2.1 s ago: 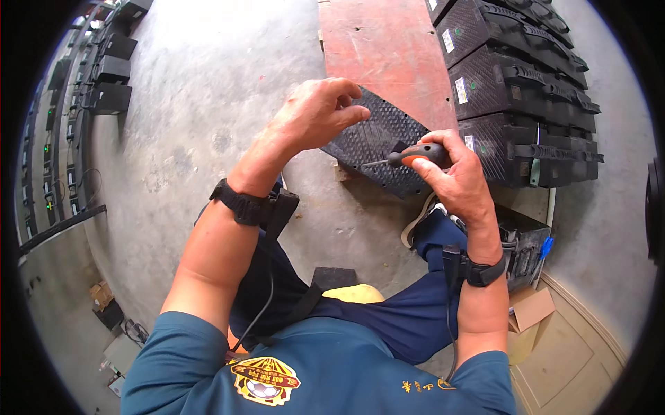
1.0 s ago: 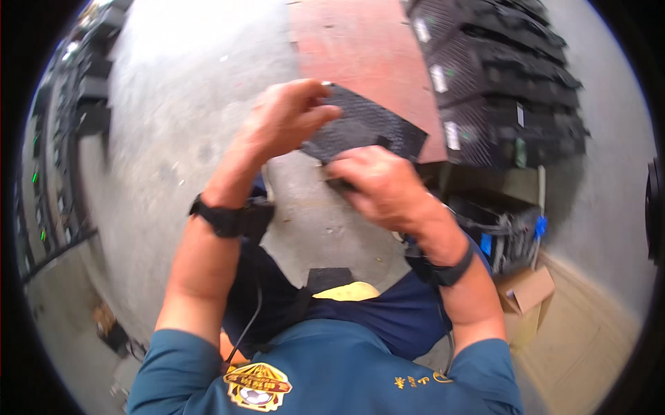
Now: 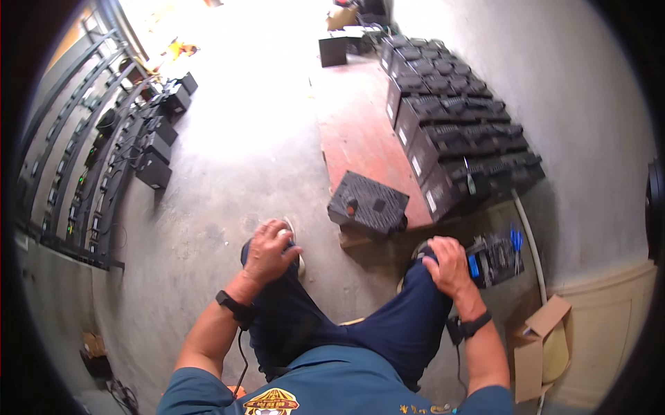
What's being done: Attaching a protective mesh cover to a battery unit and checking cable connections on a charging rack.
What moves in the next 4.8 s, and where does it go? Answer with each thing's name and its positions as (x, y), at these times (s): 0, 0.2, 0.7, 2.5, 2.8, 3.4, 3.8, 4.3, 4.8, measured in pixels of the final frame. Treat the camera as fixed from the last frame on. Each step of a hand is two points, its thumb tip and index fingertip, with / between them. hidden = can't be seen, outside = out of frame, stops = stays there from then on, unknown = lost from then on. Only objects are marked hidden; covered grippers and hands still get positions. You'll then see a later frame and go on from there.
left hand: (299, 250)/(290, 234) (318, 258)/(311, 240) (334, 263)/(326, 249) (162, 289)/(168, 295) (188, 340)/(195, 349) (180, 319)/(188, 327) (109, 193)/(110, 202) (119, 200)/(120, 207) (134, 225)/(136, 232)
right hand: (426, 261)/(430, 242) (420, 268)/(424, 247) (427, 271)/(425, 259) (320, 145)/(326, 151) (283, 146)/(289, 153) (204, 101)/(207, 102) (243, 115)/(247, 119) (188, 85)/(195, 86) (178, 103)/(184, 103)

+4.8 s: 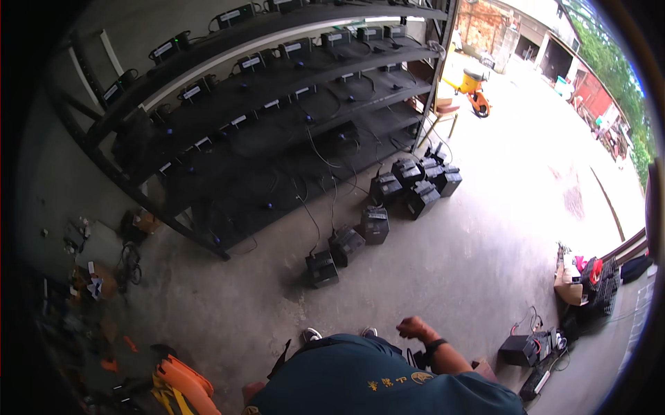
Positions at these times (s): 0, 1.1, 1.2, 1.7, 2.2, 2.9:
left hand: (261, 382)/(258, 384) (233, 309)/(232, 318) (205, 290)/(203, 300) (124, 151)/(120, 159) (127, 146)/(124, 152) (110, 170)/(107, 173)
right hand: (397, 326)/(399, 332) (404, 267)/(408, 270) (402, 255)/(405, 258) (390, 305)/(390, 308) (291, 175)/(296, 164) (193, 51)/(203, 37)

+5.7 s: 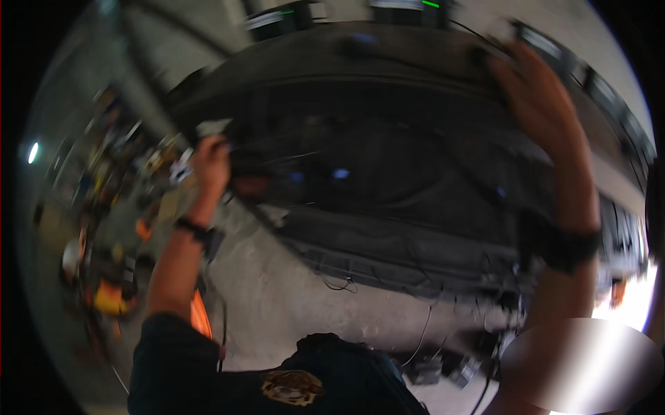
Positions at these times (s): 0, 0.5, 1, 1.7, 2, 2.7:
blue and black charging connector: hidden (240, 140) (236, 141) (243, 138) (226, 145) (210, 142)
left hand: (221, 145)/(221, 140) (231, 137)/(232, 136) (226, 140)/(230, 139) (234, 135)/(235, 135) (215, 144)/(215, 139) (200, 140)/(202, 134)

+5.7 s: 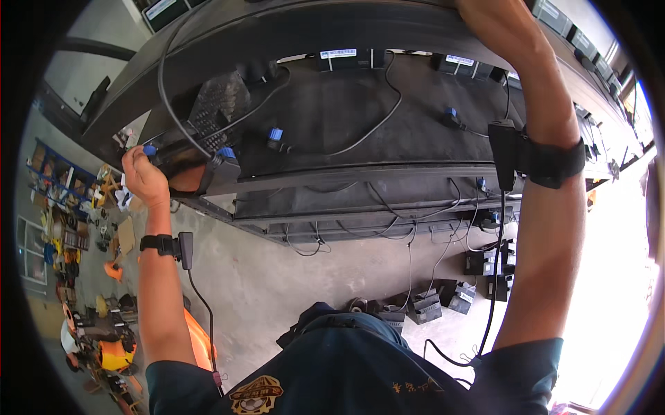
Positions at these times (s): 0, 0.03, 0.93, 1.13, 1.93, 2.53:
blue and black charging connector: (149, 151) (150, 151) (143, 153) (146, 153) (151, 152) (168, 146)
left hand: (137, 153)/(140, 146) (137, 152)/(140, 145) (130, 155)/(132, 149) (133, 155)/(136, 148) (141, 153)/(143, 146) (162, 146)/(163, 145)

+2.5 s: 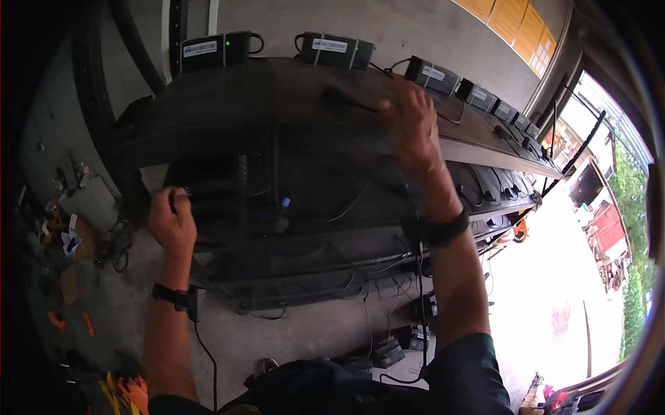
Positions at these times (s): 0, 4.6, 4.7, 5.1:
left hand: (179, 191)/(176, 191) (191, 201)/(180, 182) stops

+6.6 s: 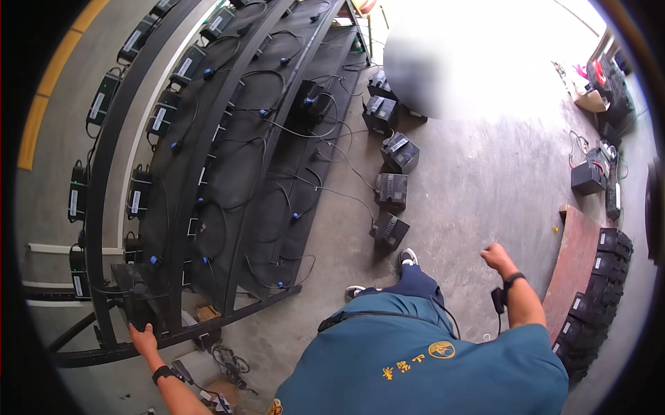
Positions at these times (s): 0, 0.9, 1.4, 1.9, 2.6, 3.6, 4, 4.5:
left hand: (144, 324)/(127, 320) (145, 327)/(134, 325) (148, 328)/(134, 326) (148, 333)/(134, 329) (151, 330)/(136, 328) (149, 321)/(136, 317) (155, 320)/(133, 319) (158, 320)/(140, 315)
right hand: (480, 256)/(483, 258) (482, 199)/(486, 192) (553, 216)/(570, 54) (487, 271)/outside (516, 186)/outside (295, 253)/(290, 243) (150, 321)/(137, 308) (145, 316)/(145, 302)

